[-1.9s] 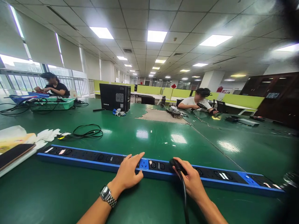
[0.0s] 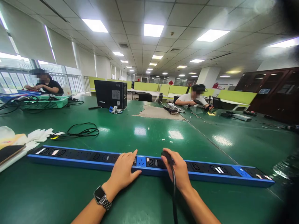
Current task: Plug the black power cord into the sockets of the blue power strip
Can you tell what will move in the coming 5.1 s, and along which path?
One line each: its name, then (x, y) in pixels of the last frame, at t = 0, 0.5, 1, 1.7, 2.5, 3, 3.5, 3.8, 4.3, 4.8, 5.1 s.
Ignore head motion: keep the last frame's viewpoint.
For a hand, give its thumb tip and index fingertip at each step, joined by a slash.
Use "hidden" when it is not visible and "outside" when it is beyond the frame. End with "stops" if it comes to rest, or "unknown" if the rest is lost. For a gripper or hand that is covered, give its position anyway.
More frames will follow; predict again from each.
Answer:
black power cord with plug: (167, 156) (172, 166) (119, 155) (111, 161) (171, 165) (142, 155) (141, 160) (171, 159) (173, 165) (122, 155) (114, 157)
left hand: (139, 170)/(139, 151) (167, 172)/(168, 157) (120, 155)/(124, 147) (112, 168)/(115, 143) (162, 173)/(164, 156) (141, 156)/(146, 148) (141, 174)/(140, 146) (143, 174)/(141, 147) (173, 171)/(174, 157) (125, 155)/(127, 148) (115, 159)/(120, 153)
right hand: (163, 157)/(163, 151) (168, 170)/(173, 153) (166, 174)/(172, 159) (113, 162)/(111, 153) (168, 170)/(170, 152) (167, 172)/(172, 157) (142, 163)/(139, 156) (168, 161)/(167, 153) (170, 172)/(173, 154) (168, 174)/(174, 158) (153, 173)/(157, 156)

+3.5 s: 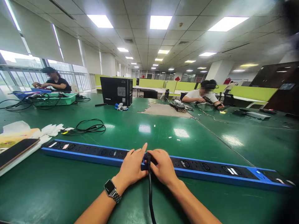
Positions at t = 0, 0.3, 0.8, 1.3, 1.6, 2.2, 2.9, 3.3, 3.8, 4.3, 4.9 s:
black power cord with plug: (148, 158) (180, 158) (182, 164) (129, 152) (121, 153) (148, 150) (144, 156) (117, 155) (119, 156) (151, 156) (146, 158)
left hand: (148, 171)/(148, 144) (150, 172)/(148, 145) (182, 170)/(183, 156) (132, 152)/(134, 145) (122, 155)/(126, 149) (123, 165)/(120, 138) (147, 156)/(148, 150) (123, 156)/(124, 148) (122, 164)/(124, 141) (123, 165)/(120, 138) (148, 156)/(151, 150)
right hand: (149, 161)/(146, 153) (177, 160)/(175, 152) (178, 171)/(181, 153) (175, 173)/(182, 157) (160, 171)/(165, 154) (145, 152)/(143, 145) (149, 174)/(156, 151) (146, 168)/(153, 152) (127, 162)/(131, 149) (149, 157)/(148, 151) (147, 171)/(153, 149)

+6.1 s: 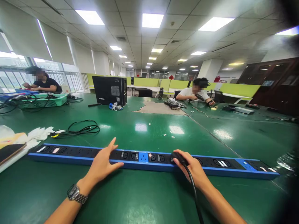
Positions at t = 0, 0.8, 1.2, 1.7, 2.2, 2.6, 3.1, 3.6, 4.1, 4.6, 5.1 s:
black power cord with plug: (177, 157) (166, 159) (146, 159) (144, 157) (150, 152) (176, 158) (176, 161) (134, 145) (114, 156) (111, 160) (177, 157)
left hand: (122, 163)/(115, 138) (161, 157)/(169, 150) (141, 159)/(150, 150) (141, 158)/(152, 151) (141, 169)/(142, 150) (150, 167)/(147, 149) (173, 161)/(178, 156) (133, 147)/(137, 137) (114, 156)/(121, 149) (113, 165)/(111, 141) (127, 160)/(126, 145)
right hand: (174, 159)/(172, 153) (172, 167)/(172, 150) (167, 163)/(167, 151) (148, 166)/(146, 146) (152, 154)/(148, 146) (176, 160)/(173, 153) (174, 169)/(175, 153) (171, 169)/(176, 153) (170, 168)/(176, 154) (113, 158)/(111, 151) (174, 159)/(173, 153)

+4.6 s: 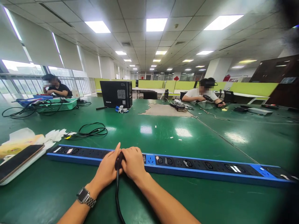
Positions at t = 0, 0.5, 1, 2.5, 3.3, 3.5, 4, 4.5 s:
black power cord with plug: (119, 161) (184, 160) (186, 164) (152, 161) (185, 161) (183, 164) (184, 167) (150, 160)
left hand: (121, 166)/(119, 143) (135, 162)/(134, 147) (182, 165)/(186, 159) (147, 165)/(150, 149) (152, 169)/(150, 149) (153, 164)/(153, 153) (182, 166)/(187, 160) (145, 160)/(152, 153)
right hand: (121, 159)/(119, 152) (182, 162)/(180, 156) (181, 173)/(182, 155) (149, 162)/(147, 155) (181, 163)/(180, 156) (178, 164)/(176, 157) (182, 171)/(180, 157) (173, 170)/(180, 150)

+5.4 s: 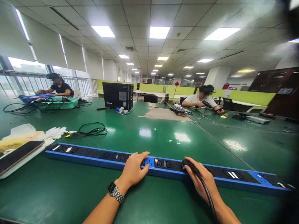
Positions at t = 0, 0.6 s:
black power cord with plug: (188, 164) (180, 164)
right hand: (187, 166)/(185, 158) (175, 167)/(177, 158)

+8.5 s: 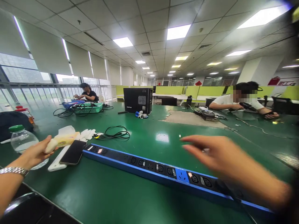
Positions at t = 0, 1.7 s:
black smartphone: (73, 152) (69, 159)
left hand: (56, 139)/(57, 140) (63, 150)/(60, 143)
right hand: (186, 151)/(181, 147) (64, 152)/(60, 144)

